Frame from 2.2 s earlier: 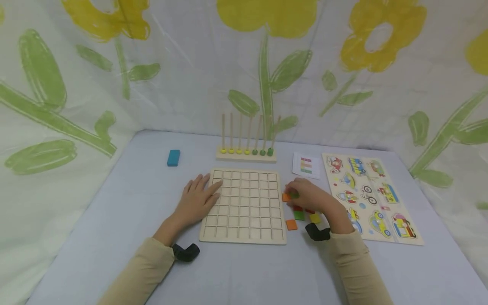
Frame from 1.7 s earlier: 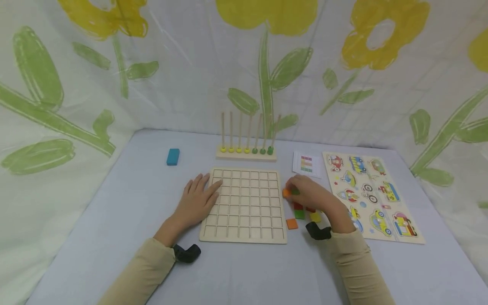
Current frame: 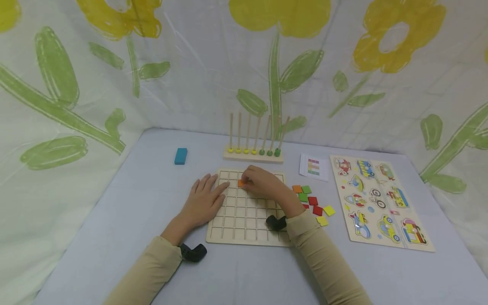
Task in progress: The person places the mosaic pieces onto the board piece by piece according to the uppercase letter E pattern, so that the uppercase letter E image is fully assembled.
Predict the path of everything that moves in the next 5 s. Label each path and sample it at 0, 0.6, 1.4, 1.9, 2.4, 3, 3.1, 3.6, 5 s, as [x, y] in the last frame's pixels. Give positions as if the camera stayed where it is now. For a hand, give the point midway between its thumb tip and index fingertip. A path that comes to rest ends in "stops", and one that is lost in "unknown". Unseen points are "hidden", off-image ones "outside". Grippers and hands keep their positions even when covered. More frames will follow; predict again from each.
green square tile: [307, 190] [307, 189] [307, 189] [308, 189] [299, 184] [256, 179] [253, 180] [251, 183] [252, 184]
left hand: [222, 189] [223, 189] [223, 189] [224, 189] [227, 183] [230, 182] [229, 182] [230, 182] [225, 182]
right hand: [239, 185] [290, 179] [304, 188] [306, 191] [294, 186] [254, 180] [252, 181] [250, 185] [296, 180]

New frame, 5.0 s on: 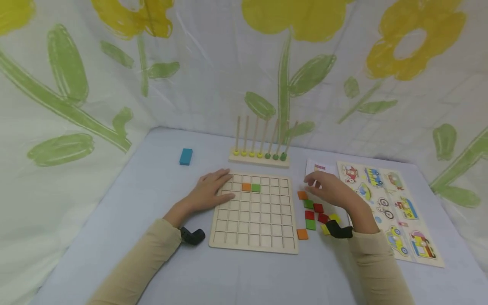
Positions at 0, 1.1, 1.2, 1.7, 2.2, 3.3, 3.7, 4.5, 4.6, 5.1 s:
orange square tile: [302, 195] [301, 191] [298, 190] [277, 189] [266, 189] stops
green square tile: [308, 204] [308, 204] [308, 204] [308, 204] [308, 204] [308, 204] [308, 204] [310, 201] [309, 200] [293, 194]
right hand: [302, 186] [296, 193] [294, 191] [274, 192] [262, 191] [272, 187] [307, 197] [307, 203] [307, 202] [290, 196]

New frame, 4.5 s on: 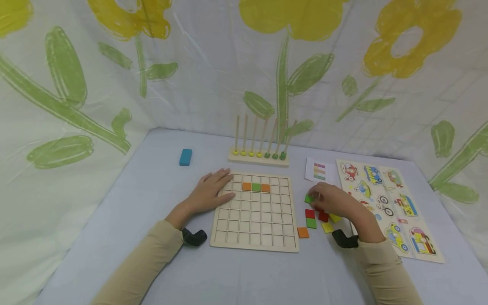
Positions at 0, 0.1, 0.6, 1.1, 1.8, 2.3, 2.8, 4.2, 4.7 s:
green square tile: [310, 199] [309, 198] [293, 192] [260, 195] [247, 195] stops
right hand: [307, 201] [307, 201] [290, 195] [259, 196] [247, 197] [244, 198] [244, 198] [312, 204] [311, 203]

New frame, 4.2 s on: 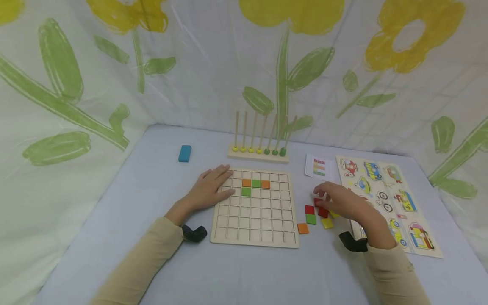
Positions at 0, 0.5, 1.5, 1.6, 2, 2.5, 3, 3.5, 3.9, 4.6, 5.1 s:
red square tile: [319, 202] [318, 198] [277, 193] [269, 195] [250, 200] [246, 201] stops
right hand: [312, 200] [311, 199] [273, 199] [265, 201] [247, 205] [243, 205] [242, 205] [243, 205] [280, 196] [318, 213] [316, 211]

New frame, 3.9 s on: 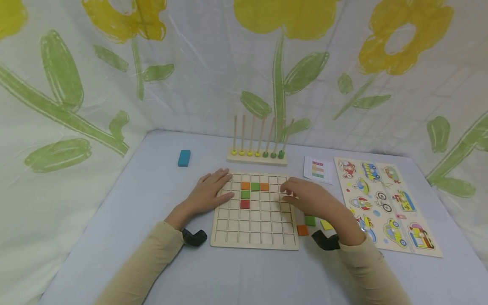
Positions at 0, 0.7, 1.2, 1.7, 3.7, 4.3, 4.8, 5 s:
red square tile: [323, 213] [323, 211] [321, 209] [305, 203] [255, 205] stops
right hand: [279, 199] [318, 215] [316, 212] [300, 208] [253, 209] [307, 209] [329, 218] [328, 215]

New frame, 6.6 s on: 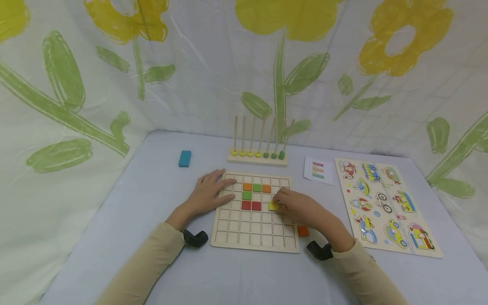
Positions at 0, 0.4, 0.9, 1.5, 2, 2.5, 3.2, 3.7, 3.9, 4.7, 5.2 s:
yellow square tile: hidden hidden hidden hidden hidden [326, 222] [319, 218] [282, 211] [270, 214] [247, 216] [245, 216]
right hand: [272, 209] [266, 209] [265, 210] [281, 207] [313, 217] [320, 224] [318, 219] [282, 217] [269, 218] [246, 219] [245, 219]

